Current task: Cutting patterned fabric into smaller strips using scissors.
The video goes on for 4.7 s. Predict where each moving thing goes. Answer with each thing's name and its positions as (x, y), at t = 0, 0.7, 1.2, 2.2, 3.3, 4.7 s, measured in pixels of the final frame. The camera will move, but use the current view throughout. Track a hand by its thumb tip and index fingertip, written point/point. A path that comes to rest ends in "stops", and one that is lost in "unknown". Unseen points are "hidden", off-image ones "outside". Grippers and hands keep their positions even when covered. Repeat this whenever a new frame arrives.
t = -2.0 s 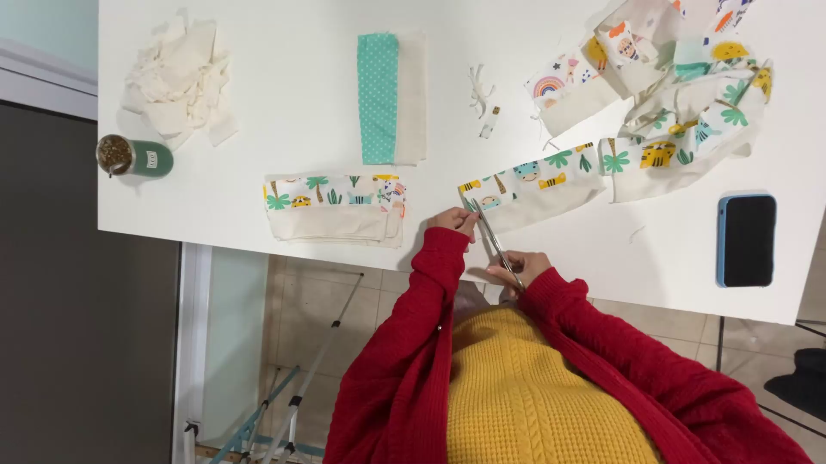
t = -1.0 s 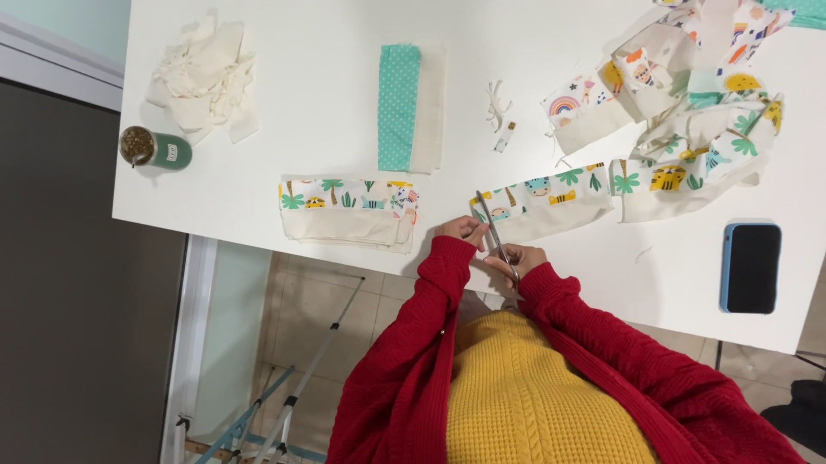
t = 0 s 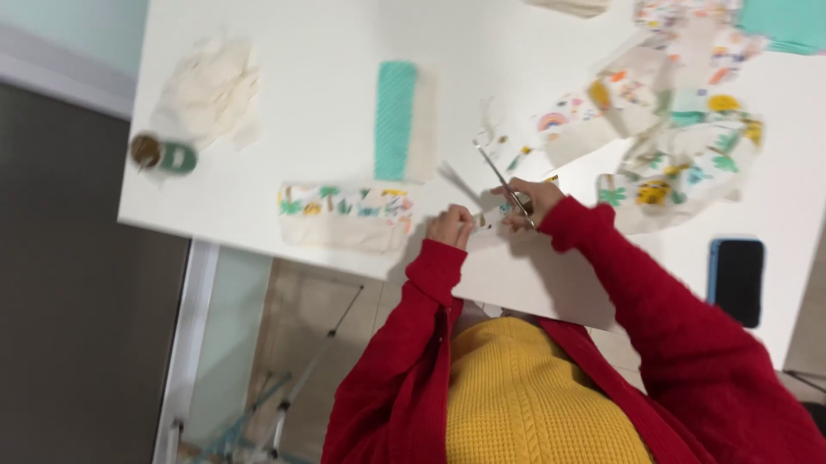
metal scissors: (508, 189) (427, 193) (654, 303) (663, 264) (638, 292) (586, 276)
jungle print and cream fabric strip: (496, 214) (375, 225) (346, 222) stops
jungle print and cream fabric strip: (658, 197) (658, 197) (674, 216) (673, 259) (551, 262) (531, 273)
left hand: (472, 225)/(468, 219) (336, 199)/(310, 180) (620, 250)/(633, 240) (595, 301)/(615, 294) (513, 296)/(525, 298) (469, 214)/(519, 207)
right hand: (506, 221)/(495, 194) (425, 217)/(425, 204) (647, 315)/(644, 305) (652, 279)/(655, 282) (631, 312)/(634, 310) (585, 304)/(573, 281)

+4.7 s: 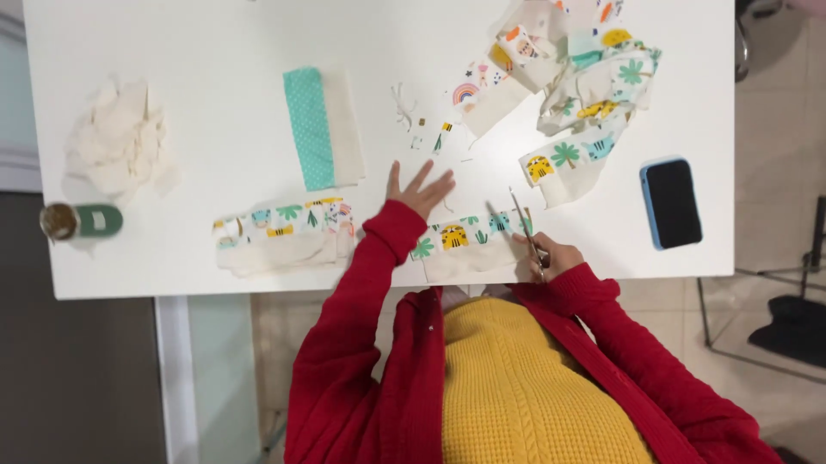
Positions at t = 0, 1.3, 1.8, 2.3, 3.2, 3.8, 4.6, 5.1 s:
metal scissors: (529, 236) (450, 268) (444, 266) (449, 266) (528, 247) (355, 204) (576, 235) (634, 253)
jungle print and cream fabric strip: (475, 245) (493, 224) (486, 226) (493, 226) (499, 222) (311, 240) (274, 243) (274, 243)
jungle print and cream fabric strip: (574, 157) (574, 157) (574, 157) (574, 157) (574, 157) (574, 157) (584, 188) (542, 197)
small printed fabric scrap: hidden hidden hidden (425, 201) (435, 144) stops
left hand: (406, 201)/(452, 182) (437, 235)/(429, 238) (432, 239)/(425, 241) (433, 205)/(427, 204) (453, 216)/(439, 200) (279, 235)/(258, 223) (468, 210)/(462, 187) (566, 200)/(550, 179)
right hand: (534, 263)/(518, 244) (441, 284)/(446, 293) (432, 277)/(439, 285) (438, 280)/(443, 284) (510, 263)/(515, 246) (363, 236)/(366, 216) (569, 252)/(581, 223) (612, 269)/(620, 263)

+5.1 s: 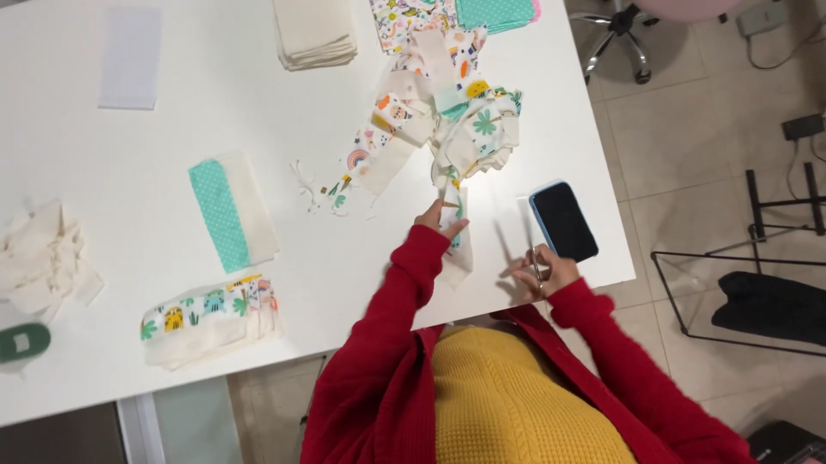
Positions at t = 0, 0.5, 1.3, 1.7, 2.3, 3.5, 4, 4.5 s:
metal scissors: (533, 255) (448, 265) (416, 265) (414, 260) (405, 313) (380, 330) (377, 324) (419, 295)
jungle print and cream fabric strip: (453, 222) (378, 288) (379, 293) (389, 268) (384, 260) (384, 268) (379, 265) (372, 269)
small printed fabric scrap: hidden hidden hidden hidden hidden hidden (300, 309) (292, 225)
left hand: (467, 222)/(452, 205) (373, 272)/(373, 270) (368, 282)/(365, 274) (386, 265)/(388, 244) (363, 309)/(364, 311) (359, 316)/(364, 317) (339, 296)/(344, 297) (344, 263)/(328, 258)
right hand: (519, 275)/(525, 268) (454, 285)/(460, 289) (413, 285)/(419, 284) (415, 282)/(411, 271) (412, 334)/(419, 333) (382, 350)/(388, 346) (378, 347)/(387, 342) (428, 322)/(436, 315)

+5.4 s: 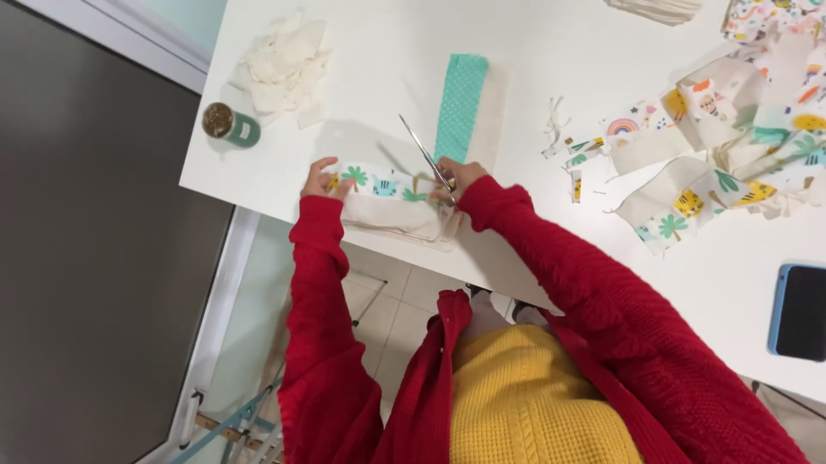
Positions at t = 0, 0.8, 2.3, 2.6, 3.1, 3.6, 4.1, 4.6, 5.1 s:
metal scissors: (432, 164) (618, 315) (695, 265) (643, 220) (645, 240) (658, 234) (574, 284) (544, 268) (542, 264)
jungle print and cream fabric strip: (385, 200) (410, 205) stops
jungle print and cream fabric strip: (678, 200) (658, 266) (573, 256) (566, 251) (566, 255) (585, 262) stops
left hand: (352, 184)/(335, 160) (569, 223)/(581, 187) (549, 300)/(554, 262) (580, 305)/(579, 257) (574, 305)/(582, 268) (608, 316)/(618, 287) (526, 233)/(527, 223) stops
right hand: (430, 195)/(441, 181) (617, 329)/(622, 308) (674, 282)/(679, 283) (627, 242)/(627, 229) (624, 259)/(634, 256) (645, 256)/(659, 248) (576, 305)/(573, 303) (533, 279)/(540, 293) (531, 281)/(534, 287)

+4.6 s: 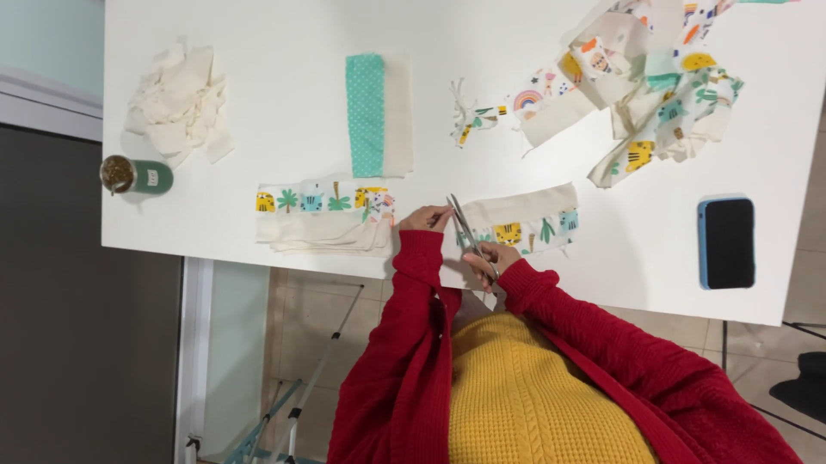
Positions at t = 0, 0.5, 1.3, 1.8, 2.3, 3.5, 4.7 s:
metal scissors: (474, 241) (472, 238) (547, 174) (372, 131) (393, 224) (683, 204) (578, 244)
jungle print and cream fabric strip: (516, 224) (518, 221) (505, 219) (327, 187) (320, 209) stops
jungle print and cream fabric strip: (640, 148) (640, 148) (640, 148) (640, 148) (640, 148) (540, 176) (483, 204)
jungle print and cream fabric strip: hidden hidden hidden hidden hidden (659, 159) (635, 173)
left hand: (450, 211)/(447, 206) (448, 207)/(448, 203) (471, 201)/(462, 196) (262, 191)/(256, 171) (270, 245)/(278, 229) (526, 164)/(523, 166) (494, 257)/(502, 224)
right hand: (465, 255)/(476, 267) (463, 257)/(470, 262) (534, 184)/(542, 172) (375, 172)/(386, 154) (405, 240)/(402, 230) (652, 185)/(705, 146) (569, 261)/(572, 260)

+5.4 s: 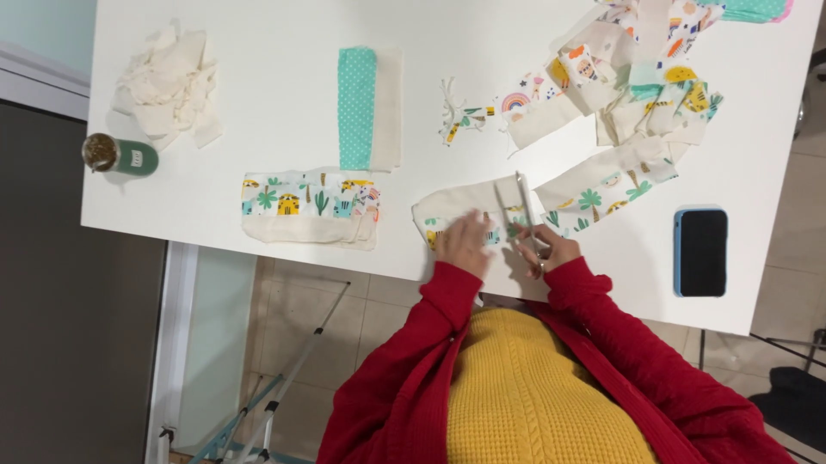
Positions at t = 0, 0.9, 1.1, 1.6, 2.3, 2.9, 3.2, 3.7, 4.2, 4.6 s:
metal scissors: (532, 226) (532, 224) (547, 214) (518, 225) (481, 287) (459, 274) (457, 277) (455, 265) (459, 286) (526, 241)
jungle print and cream fabric strip: (472, 214) (475, 215) (490, 190) (480, 220) (485, 209) (481, 207) (483, 208) (484, 207) (485, 204) (472, 201)
left hand: (489, 254)/(487, 223) (435, 213)/(428, 207) (485, 194)/(491, 187) (419, 254)/(438, 241) (434, 248)/(433, 248) (431, 247)/(434, 248) (432, 248)/(435, 248) (436, 249)/(438, 249) (460, 170)/(456, 170) (435, 204)/(418, 190)
right hand: (520, 248)/(521, 240) (522, 245)/(526, 241) (534, 239)/(534, 228) (510, 245)/(512, 234) (484, 309)/(493, 313) (452, 295)/(459, 294) (452, 297)/(463, 299) (447, 282)/(453, 283) (461, 307)/(473, 307) (513, 261)/(522, 259)

